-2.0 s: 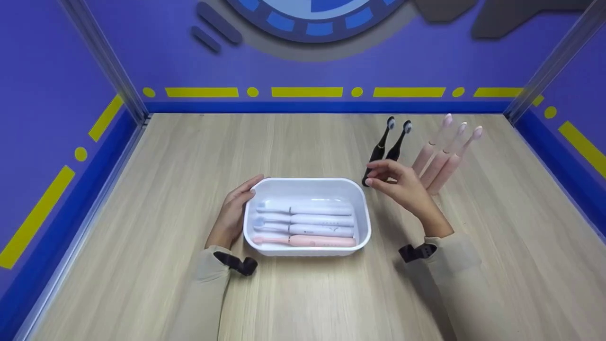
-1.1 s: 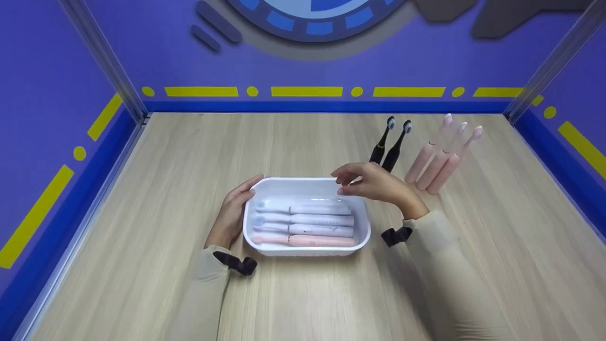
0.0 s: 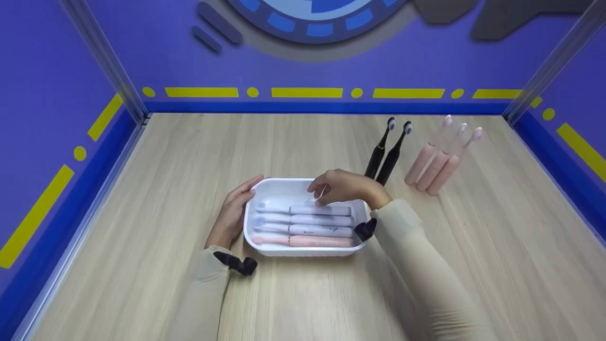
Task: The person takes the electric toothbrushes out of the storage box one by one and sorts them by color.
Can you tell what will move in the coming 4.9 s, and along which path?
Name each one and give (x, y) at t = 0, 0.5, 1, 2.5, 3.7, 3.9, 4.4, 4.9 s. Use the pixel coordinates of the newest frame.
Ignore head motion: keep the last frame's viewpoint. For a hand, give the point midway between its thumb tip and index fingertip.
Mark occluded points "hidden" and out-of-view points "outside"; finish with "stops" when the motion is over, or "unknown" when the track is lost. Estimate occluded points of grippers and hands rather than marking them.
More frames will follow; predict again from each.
right hand: (317, 203) (315, 207) (318, 212) (322, 214) (319, 215) stops

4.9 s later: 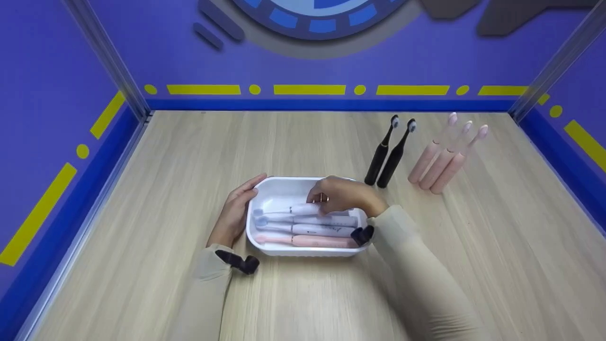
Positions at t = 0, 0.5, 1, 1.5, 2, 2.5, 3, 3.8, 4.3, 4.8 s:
white electric toothbrush: (305, 209) (304, 206) (308, 196) (311, 189) (318, 183) (332, 165) (356, 158) (396, 154) (428, 155) (453, 161)
right hand: (319, 213) (318, 211) (324, 204) (326, 198) (334, 194) (345, 180) (363, 173) (397, 167) (426, 168) (450, 171)

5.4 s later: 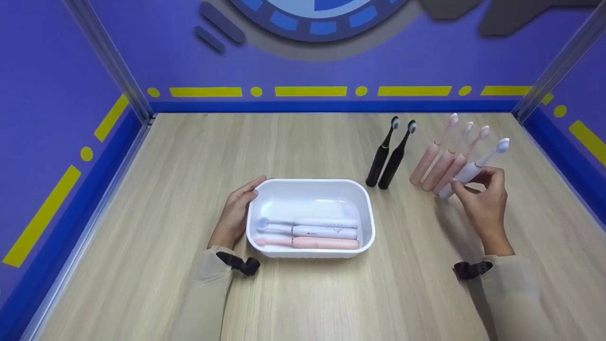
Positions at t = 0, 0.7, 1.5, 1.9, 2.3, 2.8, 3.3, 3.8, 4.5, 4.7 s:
white electric toothbrush: (471, 170) (490, 173) (496, 172) stops
right hand: (466, 179) (485, 182) (491, 182) (490, 183) (490, 183) (490, 181) (509, 172) (520, 165) (482, 159) (465, 160)

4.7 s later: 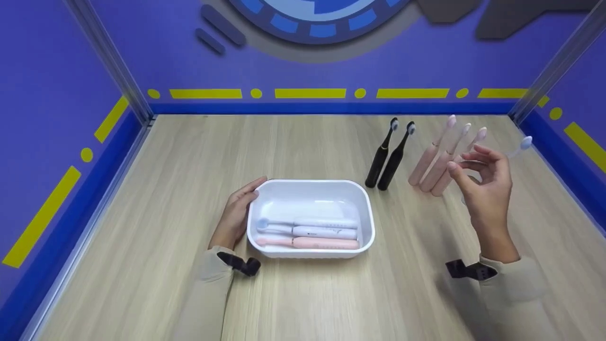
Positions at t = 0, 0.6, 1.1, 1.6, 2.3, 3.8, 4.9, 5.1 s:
right hand: (463, 161) (411, 169) (376, 172) (346, 190) (321, 208) (315, 226) stops

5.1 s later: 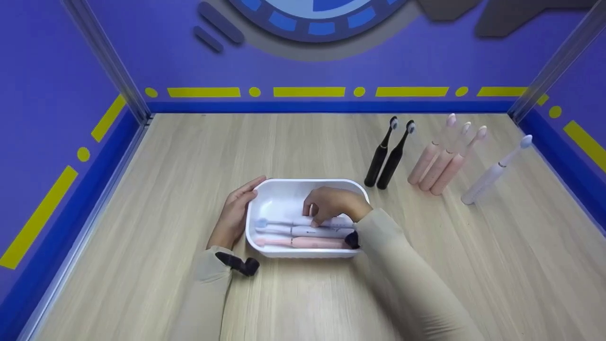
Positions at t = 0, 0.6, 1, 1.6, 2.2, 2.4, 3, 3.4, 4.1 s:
white electric toothbrush: (306, 222) (306, 221) (307, 219) (307, 219) (307, 215) (306, 212) (306, 204) (308, 199) (321, 186)
right hand: (314, 226) (315, 225) (315, 224) (316, 224) (315, 220) (314, 218) (313, 211) (314, 205) (327, 194)

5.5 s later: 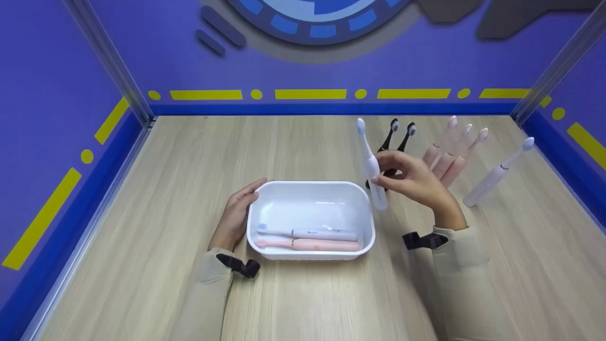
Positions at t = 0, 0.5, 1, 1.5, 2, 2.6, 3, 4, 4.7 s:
white electric toothbrush: (372, 166) (395, 167) (418, 167) (436, 168) (447, 172) (467, 174) (476, 175) (506, 180) (512, 183)
right hand: (376, 176) (399, 178) (421, 175) (438, 177) (448, 180) (467, 181) (477, 182) (503, 185) (510, 190)

